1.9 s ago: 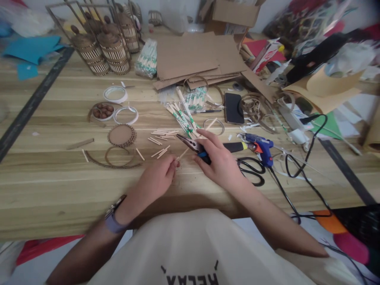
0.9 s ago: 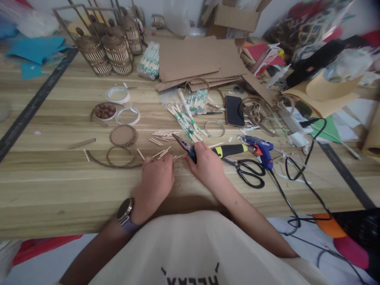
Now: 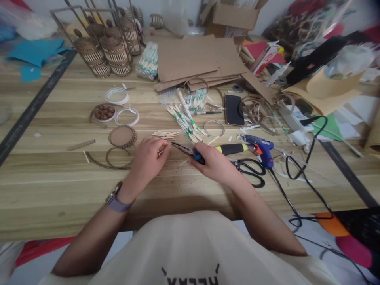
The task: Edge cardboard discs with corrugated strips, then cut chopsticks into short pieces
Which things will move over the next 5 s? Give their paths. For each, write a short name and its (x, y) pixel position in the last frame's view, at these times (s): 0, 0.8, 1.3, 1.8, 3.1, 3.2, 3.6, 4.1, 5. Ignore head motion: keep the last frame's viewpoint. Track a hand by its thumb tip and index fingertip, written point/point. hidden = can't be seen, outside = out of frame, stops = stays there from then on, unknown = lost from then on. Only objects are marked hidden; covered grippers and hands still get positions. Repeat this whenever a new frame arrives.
blue-handled pliers: (196, 156) (187, 158) (191, 157) (185, 168) (202, 171) (201, 173) (202, 170) (199, 167) (200, 166)
wooden chopstick: (201, 149) (172, 144) (164, 138) (175, 139) (195, 156) (194, 157) (195, 158) (193, 155) (193, 153)
short chopstick piece: (165, 151) (170, 156) (173, 160) (179, 163) (185, 173) (185, 175) (185, 173) (184, 170) (184, 166)
left hand: (169, 147)/(169, 150) (179, 153)/(179, 158) (180, 151)/(180, 156) (186, 157)/(185, 164) (193, 172)/(196, 179) (193, 172)/(196, 179) (195, 171)/(198, 179) (192, 167)/(194, 177) (190, 165)/(193, 176)
right hand: (190, 159)/(193, 157) (178, 169)/(179, 147) (178, 167)/(184, 156) (186, 177)/(178, 174) (208, 188)/(194, 181) (208, 188)/(194, 181) (207, 187)/(192, 179) (205, 184)/(191, 175) (205, 182)/(190, 174)

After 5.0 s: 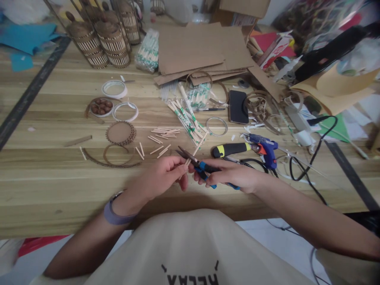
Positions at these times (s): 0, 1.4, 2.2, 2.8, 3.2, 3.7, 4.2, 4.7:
blue-handled pliers: (202, 167) (207, 158) (193, 155) (200, 157) (197, 158) (188, 162) (192, 153) (209, 162)
wooden chopstick: (195, 154) (181, 143) (189, 156) (194, 160) (190, 160) (187, 157) (183, 155) (180, 152)
short chopstick piece: (185, 166) hidden hidden (168, 149) (175, 150) (175, 153) (176, 156) (176, 159)
left hand: (191, 166)/(194, 177) (171, 155)/(173, 163) (176, 162)/(174, 166) (169, 150)/(165, 159) (180, 151)/(177, 160) (189, 167)/(186, 176) (190, 151)/(188, 157) (186, 155)/(185, 160)
right hand: (207, 184)/(191, 174) (201, 164)/(201, 164) (191, 158)/(192, 157) (193, 160)/(196, 163) (192, 162)/(191, 160) (188, 167)/(180, 152) (179, 165)/(187, 139) (197, 174)/(198, 168)

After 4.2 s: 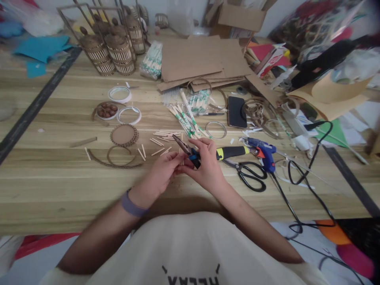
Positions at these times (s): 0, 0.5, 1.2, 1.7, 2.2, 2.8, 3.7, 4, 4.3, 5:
blue-handled pliers: (191, 155) (208, 164) (202, 175) (201, 175) (201, 174) (201, 174) (210, 160) (194, 164) stops
wooden chopstick: (183, 156) (180, 154) (190, 168) (190, 168) (191, 168) (191, 167) (180, 156) (182, 166) (183, 166) (185, 168)
short chopstick piece: (176, 157) (177, 160) (184, 174) (184, 174) (185, 174) (184, 169) hidden hidden hidden hidden
left hand: (190, 153)/(188, 158) (186, 156)/(185, 161) (193, 171)/(193, 181) (195, 174)/(193, 185) (195, 173)/(192, 184) (192, 168)/(187, 183) (176, 160)/(172, 175) (178, 166)/(180, 174) (173, 167)/(175, 170) (192, 165)/(187, 167)
right hand: (179, 167)/(187, 141) (196, 174)/(198, 169) (201, 189)/(195, 184) (199, 189)/(193, 185) (200, 186)/(197, 183) (198, 187)/(192, 181) (200, 167)/(201, 167) (192, 166)/(192, 163) (191, 164)/(192, 162) (184, 171)/(185, 163)

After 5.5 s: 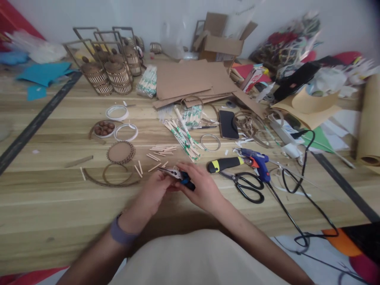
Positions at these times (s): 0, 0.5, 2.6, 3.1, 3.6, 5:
blue-handled pliers: (183, 178) (192, 148) (200, 162) (338, 159) (311, 151) (205, 161)
wooden chopstick: hidden hidden (127, 160) hidden hidden (196, 159)
wooden chopstick: hidden hidden (132, 157) hidden hidden (193, 194)
green-printed clear chopstick wrapper: hidden hidden (171, 166) (325, 160) (273, 141) (273, 141)
left hand: (183, 173)/(180, 175) (159, 160)/(161, 156) unknown
right hand: (179, 181)/(176, 167) (192, 151)/(195, 149) (191, 167)/(192, 167) (312, 155)/(315, 154) (299, 153)/(299, 152) (192, 164)/(196, 165)

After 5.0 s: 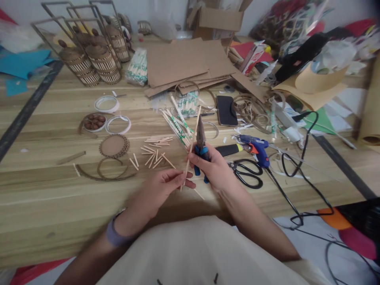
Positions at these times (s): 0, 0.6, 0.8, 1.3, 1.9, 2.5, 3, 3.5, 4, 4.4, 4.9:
blue-handled pliers: (201, 149) (191, 167) (190, 167) (188, 181) (197, 169) (191, 159) (207, 177) (193, 172) (190, 169) stops
short chopstick piece: hidden (174, 174) (176, 171) (178, 172) (164, 164) (175, 169) (170, 169) (172, 171) stops
wooden chopstick: (191, 148) (166, 147) (169, 147) (164, 140) (145, 135) (168, 143) (176, 142) (180, 149) (182, 148) (183, 152) (184, 153)
left hand: (188, 173)/(192, 180) (178, 161)/(179, 167) (183, 164)/(183, 170) (181, 164)/(181, 169) (170, 155)/(168, 162) (181, 161)/(180, 163) (178, 165)/(179, 177) (180, 168)/(183, 180) (182, 168)/(183, 181) (183, 170)/(185, 182) (186, 172)/(187, 181)
right hand: (187, 153)/(191, 154) (174, 182)/(180, 162) (175, 179)/(178, 161) (182, 176)/(180, 184) (187, 185)/(187, 170) (176, 176)/(185, 153) (205, 187)/(198, 183) (191, 183)/(187, 184) (192, 180)/(184, 179) (191, 182)/(181, 180) (192, 186)/(183, 182)

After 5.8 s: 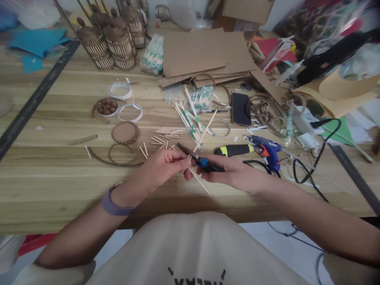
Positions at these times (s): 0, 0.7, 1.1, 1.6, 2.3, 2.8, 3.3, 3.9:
blue-handled pliers: (203, 162) (203, 163) (203, 164) (220, 159) (198, 149) (213, 151) (195, 156) (195, 153)
short chopstick piece: (187, 161) (188, 160) (189, 159) hidden hidden (180, 152) hidden hidden
wooden chopstick: (201, 139) (202, 141) (203, 141) (195, 135) (210, 148) (213, 150) (202, 152) (191, 142)
left hand: (194, 162)/(193, 176) (193, 161)/(185, 178) (193, 161)/(184, 177) (181, 153)/(182, 163) (179, 158)/(179, 164) (187, 153)/(185, 163) (196, 164)/(194, 171) (199, 154)/(195, 158)
right hand: (205, 178)/(196, 173) (205, 181)/(192, 172) (203, 180)/(198, 174) (210, 165)/(210, 166) (193, 152)/(197, 152) (202, 157)/(204, 158) (192, 163)/(186, 148) (184, 165)/(189, 142)

